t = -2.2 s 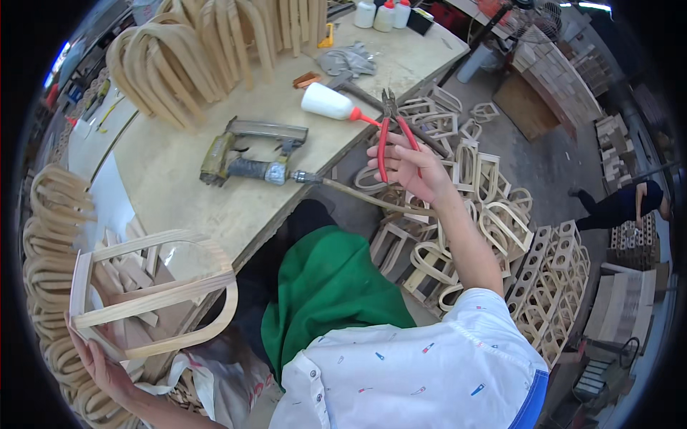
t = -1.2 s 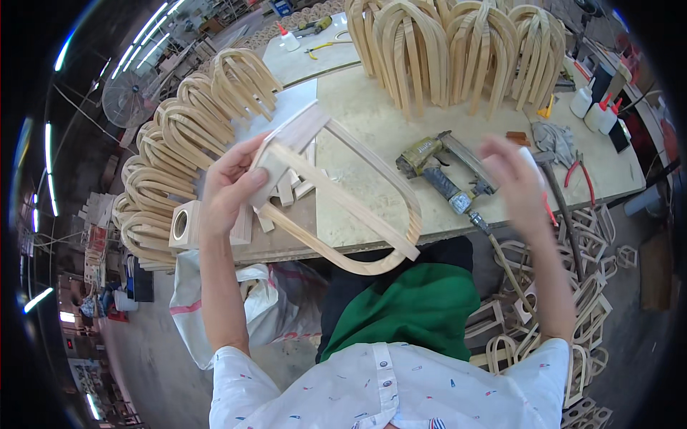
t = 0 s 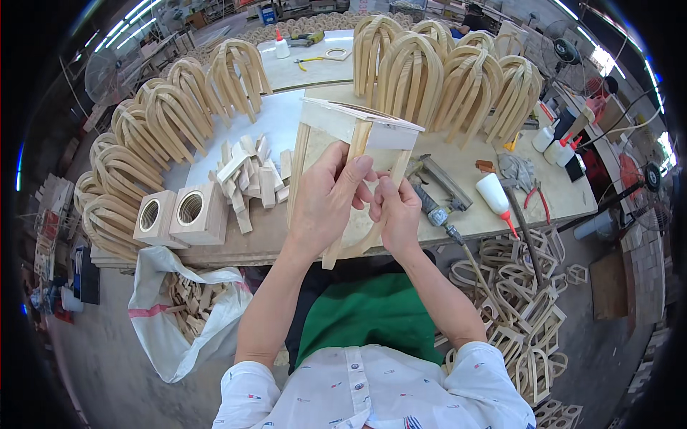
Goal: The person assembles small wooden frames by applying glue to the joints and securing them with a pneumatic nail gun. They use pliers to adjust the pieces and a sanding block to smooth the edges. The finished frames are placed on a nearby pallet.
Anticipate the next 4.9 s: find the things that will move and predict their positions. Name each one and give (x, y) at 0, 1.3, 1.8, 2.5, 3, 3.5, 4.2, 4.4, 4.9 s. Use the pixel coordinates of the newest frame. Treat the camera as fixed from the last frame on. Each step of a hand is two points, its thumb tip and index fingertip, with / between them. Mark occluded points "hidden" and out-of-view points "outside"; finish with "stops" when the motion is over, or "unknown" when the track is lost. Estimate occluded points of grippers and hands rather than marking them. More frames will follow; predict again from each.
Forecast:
wooden frame with square base and curved arches: (354, 166) (385, 205) (347, 154) (343, 155) (355, 152) (358, 164) (338, 163) (345, 166) (350, 166)
hammer with dark handle: (521, 220) (521, 220) (521, 220) (521, 220) (531, 200) (483, 176) (452, 162) (390, 181) (400, 198)
left hand: (366, 154)/(367, 167) (390, 195)/(401, 184) (344, 152)/(354, 154) (305, 151)/(321, 157) (341, 150)/(348, 176) (341, 165)/(344, 193) (337, 169)/(336, 195) (345, 169)/(342, 196) (344, 165)/(340, 195)
right hand: (385, 176)/(377, 175) (392, 184)/(363, 196) (481, 177)/(487, 166) (492, 173)/(495, 167) (528, 197)/(530, 195) (490, 146)/(477, 124) (485, 118)/(467, 112) (432, 148)/(425, 131) (456, 132)/(443, 113)

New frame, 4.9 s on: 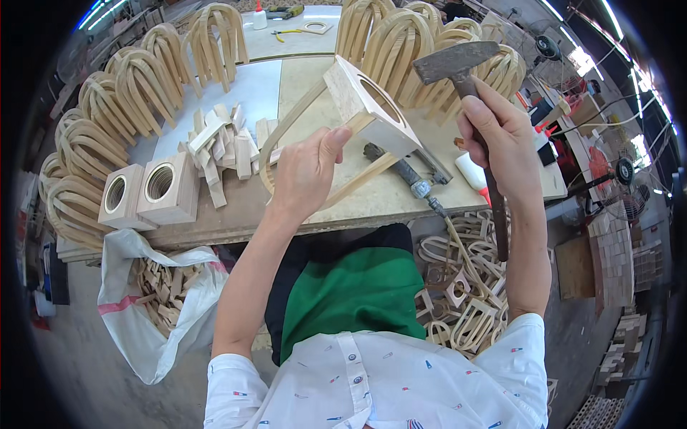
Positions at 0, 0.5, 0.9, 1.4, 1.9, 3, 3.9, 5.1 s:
wooden frame with square base and curved arches: (346, 129) (355, 126) (316, 113) (324, 108) (323, 108) (336, 116) (315, 115) (320, 115)
hammer with dark handle: (483, 137) (558, 128) (529, 191) (498, 180) (463, 208) stops
green pneumatic nail gun: (411, 169) (411, 169) (411, 169) (411, 169) (411, 169) (449, 96) (397, 100) (408, 97)
left hand: (343, 126)/(331, 161) (344, 120)/(333, 154) (265, 111)/(287, 136) (300, 105)/(301, 110) (323, 87)/(295, 68) (345, 107)/(327, 78) (324, 111)/(305, 85) (332, 114)/(314, 86)
right hand: (463, 101)/(447, 84) (454, 120)/(441, 103) (512, 187)/(515, 181) (489, 180)/(492, 174) (447, 169)/(448, 160) (460, 86)/(467, 93) (401, 41)/(405, 55) (408, 52)/(416, 66)

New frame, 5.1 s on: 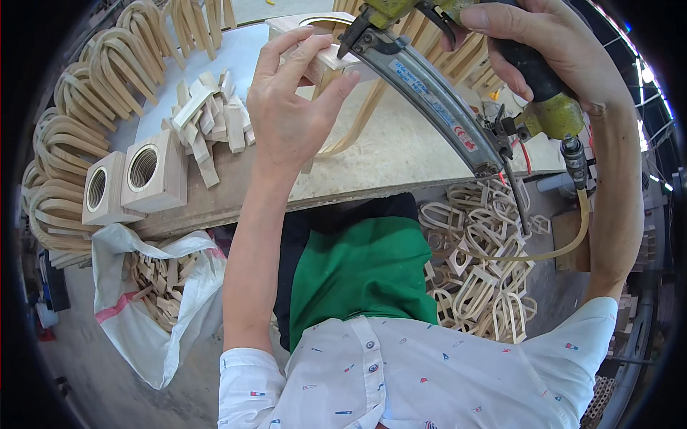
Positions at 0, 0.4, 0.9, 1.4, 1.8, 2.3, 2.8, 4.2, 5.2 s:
wooden frame with square base and curved arches: (338, 75) (337, 77) (336, 79) (325, 78) (334, 73) (320, 74) (333, 70) (340, 80) (333, 95)
green pneumatic nail gun: (483, 66) (478, 70) (477, 69) (475, 80) (458, 115) (454, 127) (451, 123) (484, 127) (509, 120)
left hand: (352, 74)/(331, 42) (350, 74)/(328, 41) (348, 72)/(325, 35) (323, 75)/(297, 31) (330, 88)/(322, 35) (312, 78)/(328, 43) (322, 83)/(339, 49) (312, 94)/(344, 64) (322, 109)/(317, 72)
right hand: (473, 12)/(474, 30) (468, 9)/(469, 22) (469, 14)/(472, 25) (488, 75)/(474, 77) (478, 114)/(459, 102) (478, 116)/(446, 113) (471, 117)/(440, 121) (502, 124)/(475, 121) (521, 78)/(503, 90)

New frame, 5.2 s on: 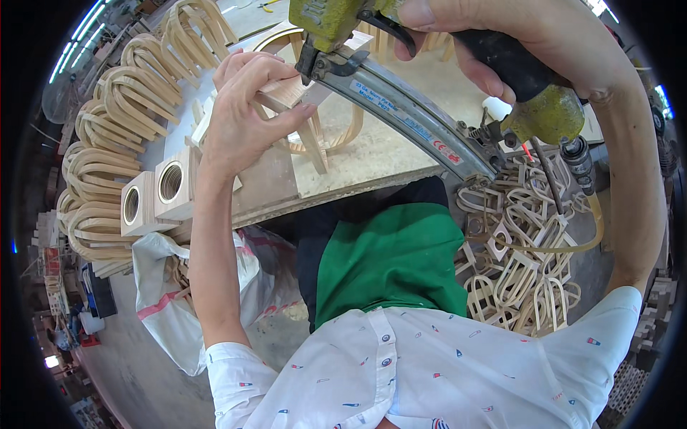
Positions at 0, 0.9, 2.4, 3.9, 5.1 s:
wooden frame with square base and curved arches: (311, 94) (313, 89) (546, 272) (515, 338) (516, 345)
green pneumatic nail gun: (429, 75) (470, 75) hidden (420, 103) (420, 103)
left hand: (304, 109)/(290, 77) (308, 111)/(298, 72) (531, 220)/(558, 222) (386, 215)/(388, 212) (402, 224)/(402, 221)
right hand: (421, 20)/(439, 44) outside/(483, 28) (504, 314)/(517, 301) (512, 316)/(510, 314) (500, 340)/(499, 338)

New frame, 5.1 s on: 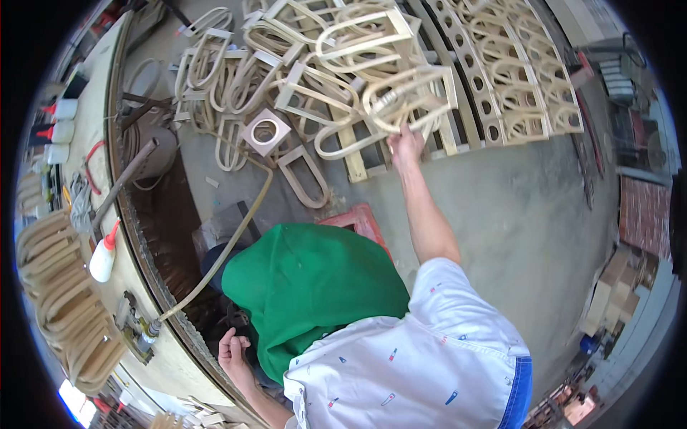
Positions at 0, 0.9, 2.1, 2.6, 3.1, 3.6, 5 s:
wooden frame with square base and curved arches: (413, 99) (410, 107) (382, 108) hidden hidden hidden hidden
green pneumatic nail gun: (137, 327) (137, 327) (137, 327) (137, 327) (134, 327) (156, 374) (171, 356)
left hand: (234, 339)/(233, 331) (238, 345)/(237, 336) (248, 365)/(248, 359) (270, 374)/(274, 378) (263, 384)/(264, 383) (202, 375)/(180, 383) (210, 369)/(192, 376)
right hand: (404, 122)/(401, 123) (410, 116)/(411, 116) (257, 132)/(256, 124) (161, 336)/(148, 331) (145, 327)/(133, 321) (144, 369)/(148, 359) (167, 352)/(172, 346)

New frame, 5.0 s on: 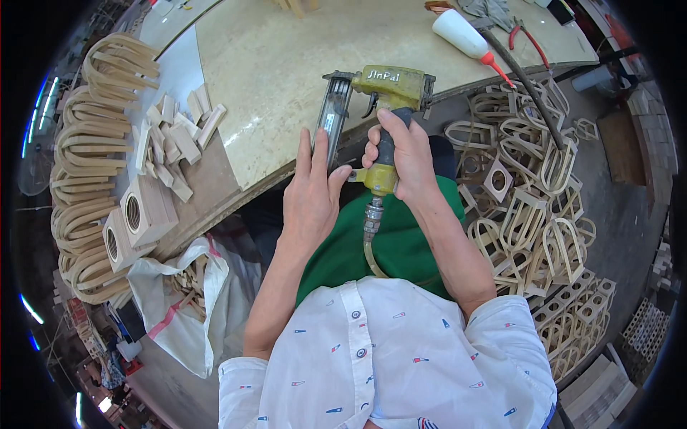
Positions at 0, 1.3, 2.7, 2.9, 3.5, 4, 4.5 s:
green pneumatic nail gun: (374, 116) (391, 95) (383, 92) (383, 93) (383, 92) (385, 93) (389, 91)
copper-colored strip of nails: hidden (439, 12) (347, 76) (349, 78) (350, 78) (355, 74) (359, 70)
left hand: (346, 170)/(319, 133) (430, 14)/(434, 8) (341, 79)/(339, 67) (343, 81)/(339, 64) (345, 81)/(339, 62) (348, 84)/(338, 64) (369, 108)/(364, 76)
right hand: (383, 111)/(380, 117) (393, 92)/(388, 97) (398, 78)/(395, 89) stops

